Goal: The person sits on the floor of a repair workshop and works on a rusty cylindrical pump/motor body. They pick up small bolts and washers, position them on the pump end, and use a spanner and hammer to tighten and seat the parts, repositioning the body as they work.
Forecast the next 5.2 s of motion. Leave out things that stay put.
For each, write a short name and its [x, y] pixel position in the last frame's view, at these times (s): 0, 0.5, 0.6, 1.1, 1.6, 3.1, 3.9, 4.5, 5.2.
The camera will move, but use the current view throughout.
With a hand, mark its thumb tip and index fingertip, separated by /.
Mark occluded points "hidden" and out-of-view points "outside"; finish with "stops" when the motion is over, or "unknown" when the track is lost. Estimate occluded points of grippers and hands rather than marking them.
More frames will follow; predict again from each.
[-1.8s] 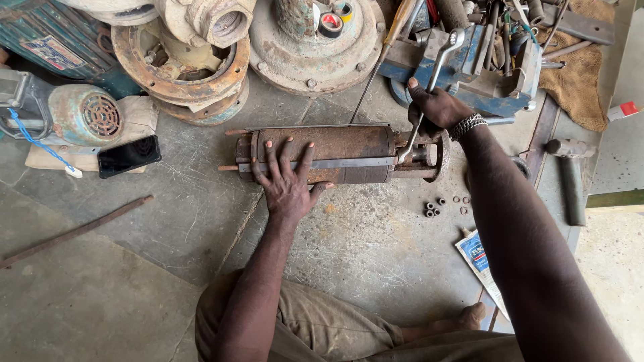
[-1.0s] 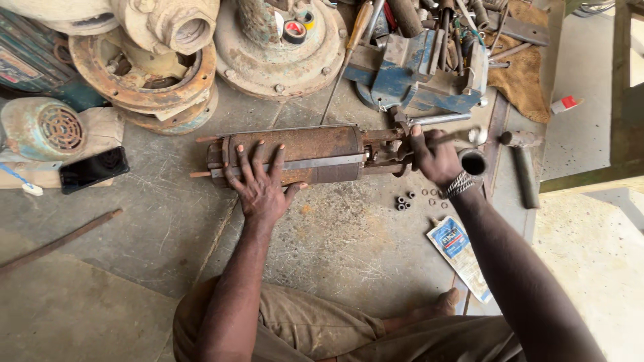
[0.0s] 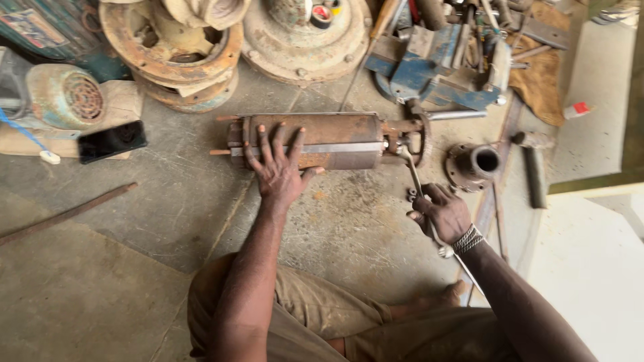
rusty cylindrical pump body: [324, 141] [315, 137] [315, 137] [317, 140] [324, 143] [320, 147] [318, 149] [321, 164] [322, 156]
steel ring spanner: [423, 199] [462, 207] [460, 208] [461, 216] [490, 183] [451, 188] [462, 182] stops
left hand: [321, 172]/[297, 128] [298, 171]/[277, 127] [296, 172]/[278, 129] [271, 156]/[265, 149] [280, 143]/[274, 130] [213, 147]/[217, 144] [216, 155]/[220, 158] [215, 153]/[222, 163] [219, 148]/[228, 156]
right hand: [405, 216]/[414, 204] [440, 201]/[462, 215] [440, 205]/[457, 212] [437, 206]/[454, 222] [475, 184]/[490, 209] [428, 186]/[439, 164] [417, 150]/[421, 134] [421, 136]/[421, 135] [427, 135]/[418, 135]

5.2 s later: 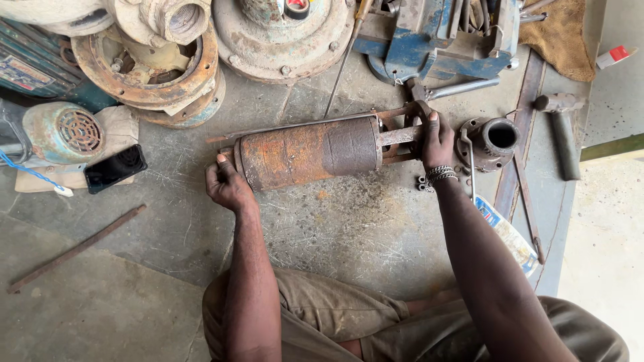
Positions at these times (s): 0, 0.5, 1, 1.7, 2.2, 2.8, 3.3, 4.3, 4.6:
white and blue SKF grease pouch: [506, 236] [506, 236] [506, 236] [506, 236] [506, 236] [495, 234] [501, 235] [469, 193] [480, 189]
small silver bolt: hidden hidden hidden hidden hidden hidden hidden [429, 135] [443, 131]
left hand: [218, 158]/[229, 164] [221, 132]/[232, 143] [228, 137]/[230, 137] [287, 136]/[276, 123] [286, 141]/[262, 124] [448, 220]/[435, 200] [438, 214]/[416, 199] [408, 151]/[400, 146] [416, 159]/[407, 156]
right hand: [434, 113]/[425, 113] [433, 100]/[430, 113] [432, 92]/[430, 115] [528, 182]/[540, 175] [484, 195]/[477, 186] [442, 171]/[443, 158] [432, 160]/[445, 157] [432, 138]/[435, 134] [443, 140]/[444, 128]

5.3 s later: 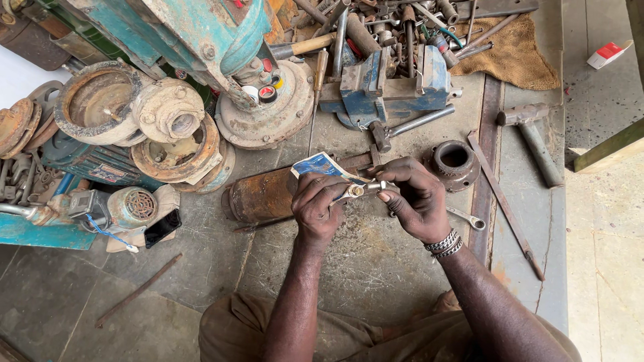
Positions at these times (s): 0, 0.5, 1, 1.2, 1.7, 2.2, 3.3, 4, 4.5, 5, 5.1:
white and blue SKF grease pouch: [327, 173] [368, 195] [370, 203] [370, 209] [356, 205] [347, 207] [356, 198] [342, 208] [356, 203] [361, 200] [362, 198]
small silver bolt: [375, 186] hidden hidden hidden hidden [392, 175] [372, 192] [395, 178] [379, 189] stops
left hand: [346, 190]/[346, 185] [359, 179]/[360, 179] [365, 187]/[363, 187] [364, 188]/[364, 189] [348, 188]/[348, 189] [348, 196]/[345, 190] [348, 196]/[353, 193] [342, 202]/[340, 193] [348, 201]/[353, 192] stops
right hand: [380, 195]/[381, 179] [380, 184]/[380, 176] [375, 190]/[375, 183] [373, 193]/[375, 187] [378, 194]/[384, 177] [401, 176]/[396, 166] [375, 194]/[379, 187] [404, 186]/[401, 174] [386, 198]/[385, 185] [382, 200]/[381, 189] [380, 199]/[382, 188]

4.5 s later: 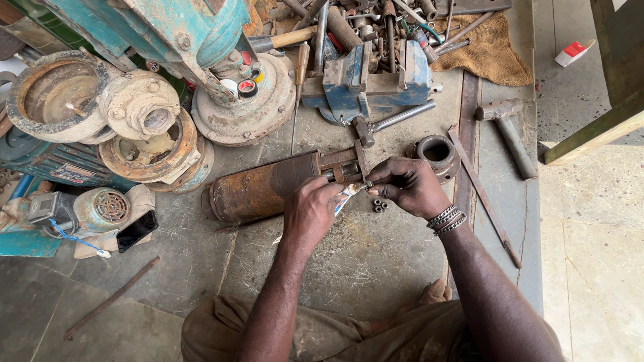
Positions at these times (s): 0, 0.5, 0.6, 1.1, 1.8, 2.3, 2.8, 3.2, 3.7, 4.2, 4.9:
white and blue SKF grease pouch: [343, 199] [348, 196] [348, 194] [346, 190] [345, 197] [482, 228] [447, 229] stops
small silver bolt: [364, 185] [362, 189] [361, 187] [360, 184] [379, 172] [384, 161] [442, 128] [451, 124] [461, 132] [475, 194] [355, 171]
flat rusty strap with threaded tip: [484, 196] [484, 196] [484, 196] [484, 196] [484, 196] [484, 196] [484, 196] [497, 202] [514, 210] [420, 99] [264, 203]
left hand: [332, 197]/[337, 188] [335, 196]/[340, 190] [334, 193]/[341, 186] [331, 191]/[339, 190] [341, 193]/[336, 185] [426, 216]/[423, 213] [478, 214]/[484, 193] [499, 202]/[507, 187] [513, 181]/[521, 171] [403, 101]/[397, 100] [258, 208]/[251, 203]
right hand: [371, 193]/[370, 181] [367, 196]/[366, 185] [366, 194]/[367, 183] [362, 190]/[365, 181] [385, 176]/[381, 168] [395, 165]/[389, 157] [455, 135]/[447, 126] [465, 131]/[458, 129] [475, 139]/[466, 138] [500, 192]/[472, 183] [359, 178]/[364, 167]

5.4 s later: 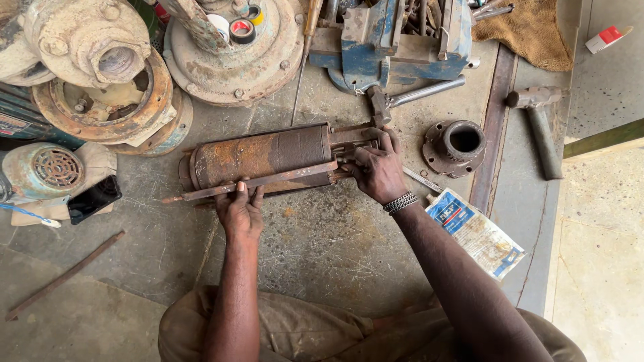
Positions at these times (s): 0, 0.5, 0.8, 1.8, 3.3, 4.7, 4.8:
left hand: [242, 184]/[234, 181] [242, 186]/[233, 183] [241, 187]/[232, 185] [242, 189]/[232, 186] [251, 183]/[240, 179] [253, 182]/[247, 184] [253, 182]/[247, 185]

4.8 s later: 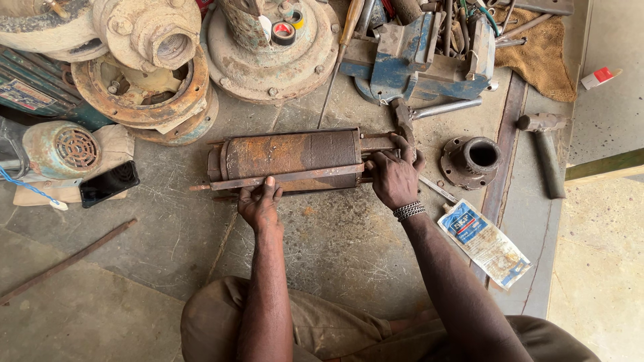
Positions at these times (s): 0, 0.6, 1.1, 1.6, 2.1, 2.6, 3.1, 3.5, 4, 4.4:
steel ring spanner: [437, 189] [437, 189] [437, 189] [437, 189] [437, 189] [437, 189] [452, 171] [487, 151] [434, 177] [409, 192]
flat rusty strap with threaded tip: [280, 178] [286, 173] [286, 170] [284, 172] [279, 171] [277, 169] [286, 169] [288, 166] [281, 165] [277, 164]
left hand: [270, 180]/[264, 182] [273, 172]/[266, 177] [274, 172]/[266, 181] [272, 172]/[264, 184] [269, 173]/[254, 160] [291, 143]/[284, 132] [303, 147]/[293, 135] [304, 146]/[296, 132] [298, 146]/[290, 132] [292, 145]/[285, 131]
right hand: [368, 164]/[372, 159] [370, 165]/[371, 157] [372, 160]/[375, 155] [369, 162]/[371, 156] [365, 163]/[367, 156] [430, 159]/[428, 155] [452, 172]/[456, 167] [490, 139]/[489, 145] [428, 180]/[439, 178] [403, 180]/[399, 178]

